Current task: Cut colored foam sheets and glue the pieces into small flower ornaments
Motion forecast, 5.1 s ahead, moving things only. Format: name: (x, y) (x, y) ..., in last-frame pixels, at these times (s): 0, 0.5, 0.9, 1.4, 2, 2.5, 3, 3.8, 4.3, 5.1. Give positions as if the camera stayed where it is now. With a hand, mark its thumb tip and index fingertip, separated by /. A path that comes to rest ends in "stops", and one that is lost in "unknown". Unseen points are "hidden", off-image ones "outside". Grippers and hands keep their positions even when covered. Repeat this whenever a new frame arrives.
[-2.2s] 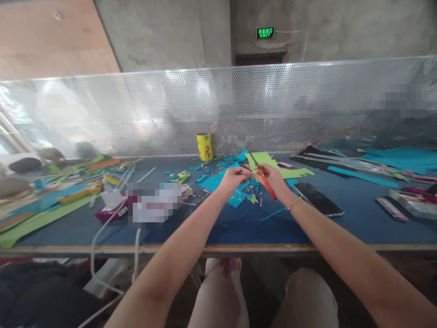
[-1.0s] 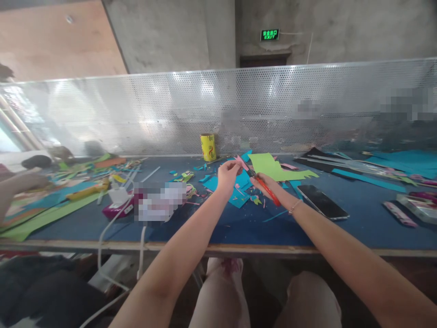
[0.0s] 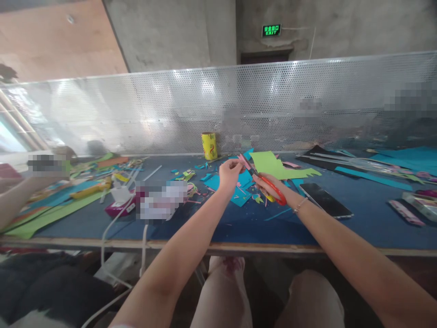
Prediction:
red and yellow scissors: (264, 183) (264, 184) (264, 183) (264, 183) (265, 183) (265, 183) (265, 183) (265, 183) (265, 183) (279, 189)
left hand: (243, 163)/(244, 163) (244, 162)/(244, 163) (245, 161)/(244, 163) (245, 161)/(244, 163) (245, 162)/(244, 164) (246, 162)/(245, 165) (247, 163)/(245, 165) (250, 165)/(248, 167) (251, 165)/(249, 168) (253, 170)/(247, 169)
right hand: (251, 177)/(256, 184) (251, 178)/(257, 184) (251, 178)/(258, 184) (251, 178)/(259, 185) (252, 177)/(258, 184) (253, 175)/(255, 183) (253, 176)/(257, 184) (254, 175)/(256, 183) (253, 176)/(257, 184) (270, 177)/(270, 174)

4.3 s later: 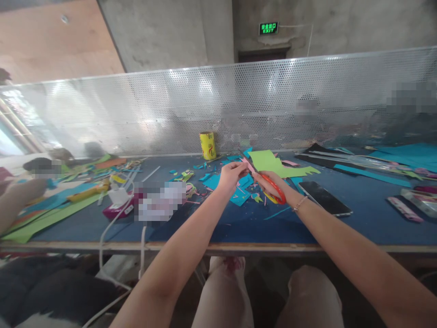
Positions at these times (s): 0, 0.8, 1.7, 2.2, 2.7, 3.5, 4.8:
red and yellow scissors: (264, 182) (279, 188) stops
small pink foam cutout: (248, 165) (248, 168) (256, 172) (252, 170) (249, 168) (256, 178) (256, 178)
yellow hot glue gun: hidden (392, 178) (383, 174) (384, 146) (385, 110) (307, 168) (296, 174)
left hand: (249, 164)/(247, 167) (251, 169)/(246, 169) (260, 174)/(256, 173) (258, 174)/(253, 174) (254, 169)/(252, 170) (261, 178)/(257, 184) (262, 178)/(258, 184)
right hand: (252, 175)/(256, 184) (269, 176)/(270, 173) (369, 169)/(375, 170) unknown

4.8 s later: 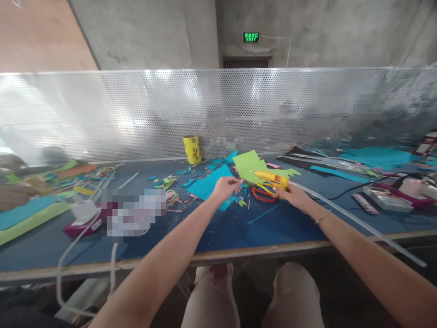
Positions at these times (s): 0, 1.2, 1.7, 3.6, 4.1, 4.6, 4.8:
small pink foam cutout: (240, 182) (245, 186) (245, 186) (230, 175) stops
yellow hot glue gun: (273, 179) (271, 187) (272, 187) (321, 175) (322, 178) stops
small foam flower with blue center: (240, 201) (240, 201) (240, 201) (240, 201) (240, 201) (239, 196) (237, 183)
left hand: (245, 182)/(242, 189) (247, 187)/(244, 193) (248, 187)/(244, 193) (232, 174)/(230, 174) (228, 174)/(227, 175) stops
right hand: (273, 190)/(271, 191) (269, 196)/(268, 191) (269, 196)/(268, 192) (314, 168)/(318, 176) (259, 184)/(264, 187) (239, 203)/(243, 199) (238, 193)/(234, 185)

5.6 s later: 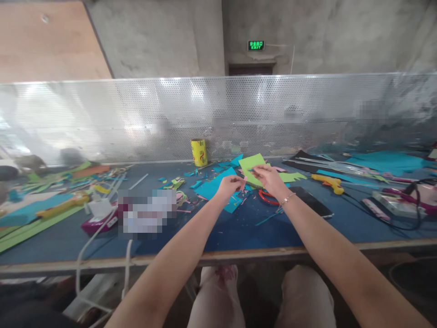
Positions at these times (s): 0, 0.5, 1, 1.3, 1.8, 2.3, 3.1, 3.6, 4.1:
right hand: (255, 169)/(255, 169) (253, 174)/(258, 170) (252, 178)/(252, 174) (252, 177)/(254, 173) (251, 178)/(252, 175) (251, 178)/(252, 175) stops

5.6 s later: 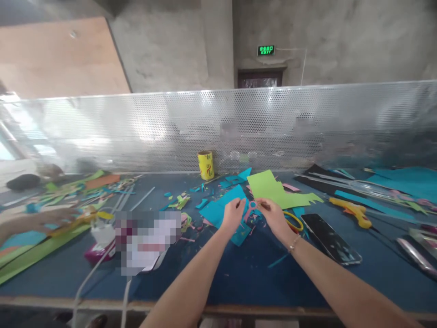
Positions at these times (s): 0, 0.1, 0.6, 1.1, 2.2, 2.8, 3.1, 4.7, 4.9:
small pink foam cutout: (248, 214) (249, 214) (255, 217) (251, 216) (256, 216) (260, 239) stops
small foam flower with blue center: (253, 205) (252, 205) (253, 209) (252, 213) (256, 215) (258, 241) stops
blue foam sheet: (224, 211) (224, 211) (224, 211) (224, 211) (224, 211) (224, 211) (234, 213) (238, 209) (238, 209)
left hand: (245, 201)/(243, 211) (248, 204)/(245, 211) (258, 208)/(255, 210) (254, 206)/(248, 200) (251, 203)/(246, 199) (232, 194)/(229, 200) (232, 200)/(231, 204) (237, 200)/(234, 205) (237, 202)/(233, 206)
right hand: (256, 205)/(255, 201) (257, 205)/(256, 202) (259, 204)/(258, 201) (257, 204)/(257, 199) (257, 203)/(257, 203) (256, 216)/(255, 217) (258, 207)/(256, 211) (252, 207)/(252, 205) (253, 206)/(253, 206)

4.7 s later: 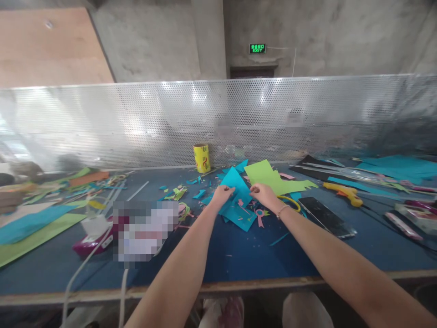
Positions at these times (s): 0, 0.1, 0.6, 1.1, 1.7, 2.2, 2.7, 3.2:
red and yellow scissors: (284, 203) (284, 203) (284, 203) (284, 203) (284, 203) (284, 203) (279, 196) (273, 188)
blue foam sheet: (236, 196) (237, 196) (240, 185) (245, 169) (239, 168) (232, 180) (229, 185) (223, 185)
left hand: (235, 189)/(232, 194) (235, 190)/(231, 195) (229, 182)/(229, 191) unknown
right hand: (250, 195)/(250, 193) (251, 194)/(251, 193) (253, 187)/(255, 185) (255, 181)/(259, 180) (251, 183)/(255, 183) (268, 189)/(273, 192) unknown

